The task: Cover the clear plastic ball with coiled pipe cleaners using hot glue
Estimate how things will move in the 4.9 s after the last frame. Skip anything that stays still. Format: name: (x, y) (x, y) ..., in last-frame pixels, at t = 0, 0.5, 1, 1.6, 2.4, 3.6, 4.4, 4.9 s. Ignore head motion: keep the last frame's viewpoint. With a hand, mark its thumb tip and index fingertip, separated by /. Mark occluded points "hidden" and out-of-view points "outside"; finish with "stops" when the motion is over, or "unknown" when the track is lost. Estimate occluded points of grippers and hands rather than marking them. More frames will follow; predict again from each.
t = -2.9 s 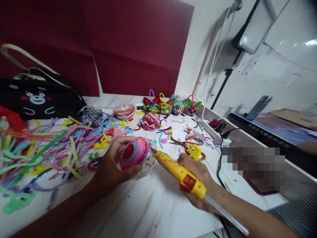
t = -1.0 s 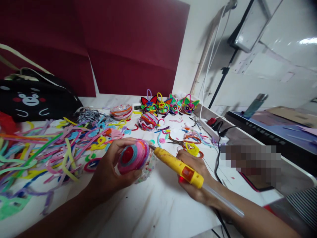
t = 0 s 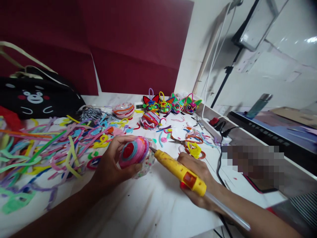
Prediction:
yellow hot glue gun: (183, 175) (181, 181) (180, 183) (179, 185) (180, 170) (182, 166) stops
left hand: (142, 162)/(133, 143) (142, 160)/(133, 142) (142, 160)/(133, 142) (142, 160)/(134, 143) (146, 155)/(135, 141) (142, 161)/(135, 140) (142, 163)/(136, 141) (142, 165)/(136, 140)
right hand: (178, 180)/(181, 180) (175, 186)/(180, 186) (176, 189)/(181, 188) (177, 189)/(180, 188) (178, 180)/(183, 181) (180, 175)/(184, 175) stops

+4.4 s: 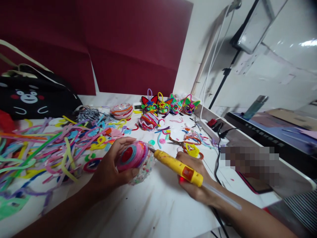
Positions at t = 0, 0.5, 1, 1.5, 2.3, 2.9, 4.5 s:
clear plastic ball with coiled pink, blue and red pipe cleaners: (135, 160) (137, 161) (135, 160) (137, 162) (135, 160) (134, 158) (104, 131)
yellow hot glue gun: (181, 170) (181, 169) (181, 171) (181, 170) (181, 175) (179, 186) (151, 189)
left hand: (141, 166)/(134, 143) (141, 168)/(134, 143) (140, 167)/(134, 143) (140, 170)/(134, 143) (139, 167)/(132, 141) (140, 165)/(132, 141) (109, 136)/(90, 119)
right hand: (178, 177)/(183, 177) (179, 179)/(184, 178) (177, 179)/(183, 178) (179, 178)/(183, 178) (176, 182)/(184, 183) (177, 192)/(178, 190) (124, 237)/outside

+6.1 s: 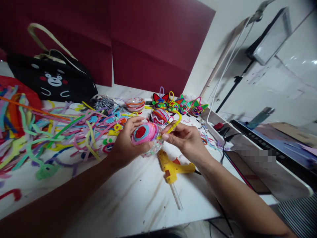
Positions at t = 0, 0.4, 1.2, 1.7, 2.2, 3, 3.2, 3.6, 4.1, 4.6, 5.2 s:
clear plastic ball with coiled pink, blue and red pipe cleaners: (146, 137) (147, 137) (148, 140) (147, 140) (148, 140) (148, 142) (149, 143) (150, 145) (152, 147) (152, 148) (155, 139)
yellow pipe cleaner: (174, 124) (175, 124) (172, 126) (169, 129) (163, 130) (164, 135) (165, 136) (168, 138) (169, 140) stops
left hand: (154, 143)/(144, 120) (154, 144)/(145, 121) (155, 146)/(145, 123) (153, 146)/(144, 120) (153, 148)/(146, 120) (154, 151)/(147, 123) (155, 153)/(149, 123) (154, 156)/(151, 124) (154, 160)/(155, 127) (154, 160)/(154, 126) (158, 153)/(148, 118)
right hand: (161, 137)/(162, 136) (163, 136)/(164, 135) (159, 138)/(162, 139) (155, 140)/(160, 142) (155, 146)/(166, 125) (157, 152)/(165, 129) (159, 151)/(165, 129) (162, 149)/(167, 130) (163, 147)/(168, 131) (166, 148)/(167, 131) (169, 140)/(171, 126)

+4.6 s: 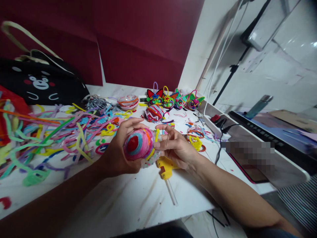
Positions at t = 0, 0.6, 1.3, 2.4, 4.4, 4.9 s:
clear plastic ball with coiled pink, blue and red pipe cleaners: (141, 146) (145, 137) (147, 133) (146, 136) hidden (140, 129)
yellow pipe cleaner: (156, 140) (159, 137) (161, 133) (158, 135) hidden (146, 121)
left hand: (146, 159)/(142, 124) (148, 151)/(137, 116) (147, 144)/(139, 120) (147, 148)/(143, 124) unknown
right hand: (154, 145)/(158, 128) (159, 137)/(163, 122) (160, 133)/(167, 121) (158, 135)/(164, 124) unknown

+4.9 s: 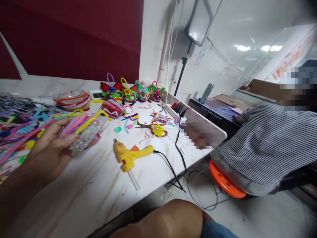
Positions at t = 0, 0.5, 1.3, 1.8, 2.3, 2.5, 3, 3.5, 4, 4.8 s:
clear plastic ball with coiled pink, blue and red pipe cleaners: (85, 130) (91, 133) (93, 140) (91, 141) (89, 141) (89, 142) (89, 142) (85, 138) (82, 136) (78, 134)
yellow hot glue gun: (128, 156) (128, 156) (128, 156) (128, 156) (128, 156) (128, 156) (128, 156) (128, 156) (127, 159) (135, 149)
yellow pipe cleaner: (91, 120) (101, 125) (110, 137) (108, 138) (106, 138) (107, 139) (106, 141) (102, 133) (100, 129) (97, 131)
left hand: (85, 134)/(79, 119) (90, 136)/(84, 124) (99, 156)/(95, 126) (98, 153)/(90, 126) (97, 152)/(90, 125) (95, 156)/(92, 125) (102, 152)/(95, 124) (93, 144)/(88, 121) (92, 141)/(84, 120) (91, 143)/(78, 120)

